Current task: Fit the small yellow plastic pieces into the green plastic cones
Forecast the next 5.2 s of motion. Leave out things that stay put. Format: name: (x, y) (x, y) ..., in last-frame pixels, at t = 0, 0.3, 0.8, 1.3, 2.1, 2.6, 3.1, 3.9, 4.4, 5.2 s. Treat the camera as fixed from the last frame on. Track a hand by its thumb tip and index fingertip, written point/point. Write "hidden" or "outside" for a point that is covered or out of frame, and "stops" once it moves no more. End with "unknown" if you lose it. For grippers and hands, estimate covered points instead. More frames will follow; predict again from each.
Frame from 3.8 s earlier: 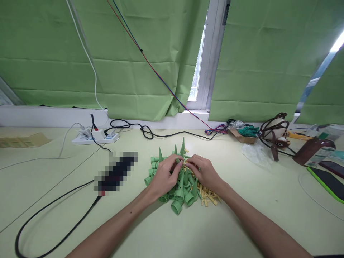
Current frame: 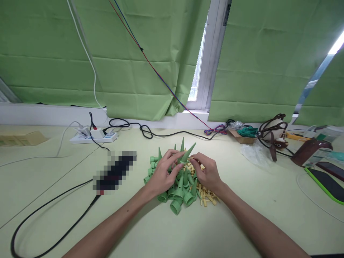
green plastic cone: (186, 156) (185, 159) (183, 158) (180, 165) (183, 160) (184, 159) (183, 162) (182, 162) (182, 158) (181, 155)
left hand: (182, 164)/(188, 153) (180, 163)/(188, 155) (179, 158)/(178, 166) (180, 159)/(176, 171) (185, 164)/(180, 170) (184, 164)/(183, 166) (184, 164)/(186, 166) (177, 157)/(178, 165) (182, 159)/(172, 170) (181, 157)/(177, 168)

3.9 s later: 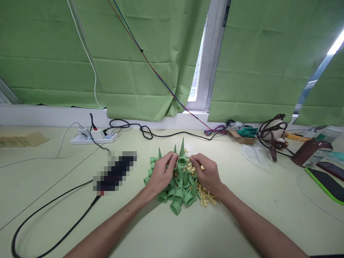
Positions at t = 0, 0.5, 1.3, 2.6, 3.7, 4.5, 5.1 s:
left hand: (177, 157)/(178, 165) (182, 159)/(172, 171) (181, 157)/(177, 168) (181, 164)/(186, 161) (179, 166)/(189, 158) (182, 160)/(181, 168) (184, 164)/(181, 167)

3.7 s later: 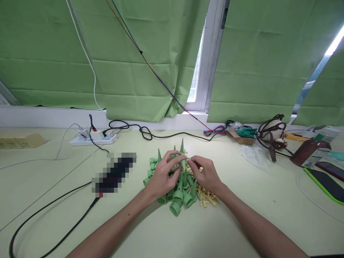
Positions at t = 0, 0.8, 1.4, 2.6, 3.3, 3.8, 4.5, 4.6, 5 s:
left hand: (179, 167)/(189, 159) (182, 161)/(181, 169) (183, 165)/(181, 168) (178, 164)/(185, 158) (180, 158)/(175, 171) (182, 162)/(187, 159) (182, 166)/(188, 156) (181, 166)/(189, 156) (180, 167)/(190, 160)

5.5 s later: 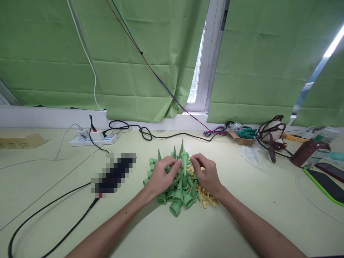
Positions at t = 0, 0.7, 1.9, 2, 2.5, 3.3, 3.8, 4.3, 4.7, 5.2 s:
left hand: (181, 161)/(178, 172) (183, 163)/(182, 169) (181, 166)/(187, 164) (181, 165)/(186, 162) (176, 156)/(171, 171) (182, 164)/(181, 169) (183, 167)/(185, 162) (182, 168)/(189, 159) (180, 166)/(190, 159) (179, 160)/(177, 170)
right hand: (192, 159)/(190, 164) (189, 162)/(186, 165) (191, 160)/(194, 173) (191, 160)/(192, 172) (189, 162)/(187, 167) (188, 162)/(186, 169) (189, 161)/(191, 171) (190, 161)/(194, 173) (189, 160)/(194, 173) (190, 160)/(188, 166)

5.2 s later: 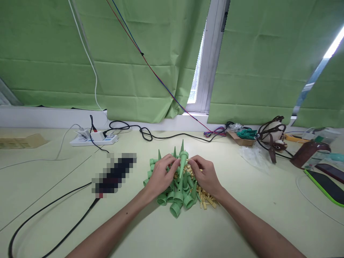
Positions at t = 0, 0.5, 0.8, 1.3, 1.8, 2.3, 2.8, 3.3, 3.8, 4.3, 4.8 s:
left hand: (179, 160)/(178, 170) (183, 162)/(177, 173) (183, 163)/(179, 172) (184, 167)/(180, 173) (183, 168)/(185, 169) (180, 166)/(187, 162) (179, 165)/(182, 159) (177, 158)/(175, 171) (182, 162)/(178, 173) (184, 168)/(180, 172) (184, 169)/(189, 162)
right hand: (190, 160)/(189, 167) (188, 163)/(186, 169) (188, 164)/(186, 171) (190, 162)/(194, 175) (191, 162)/(195, 176) (191, 161)/(194, 174) (191, 161)/(190, 169) (188, 164)/(185, 170) (188, 165)/(186, 170) (189, 164)/(194, 174) (189, 164)/(196, 175)

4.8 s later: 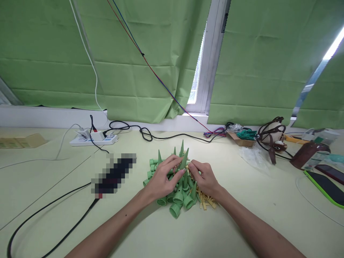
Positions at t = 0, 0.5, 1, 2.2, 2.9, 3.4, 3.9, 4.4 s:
left hand: (184, 169)/(189, 163) (181, 169)/(190, 163) (180, 163)/(179, 162) (183, 166)/(181, 170) (181, 167)/(188, 162) (176, 157)/(174, 172) (182, 162)/(186, 164) (182, 165)/(186, 158)
right hand: (189, 164)/(196, 175) (190, 163)/(196, 175) (191, 160)/(194, 171) (190, 162)/(191, 173) (191, 157)/(195, 173) (189, 159)/(190, 169) (187, 163)/(185, 171) (189, 162)/(187, 172)

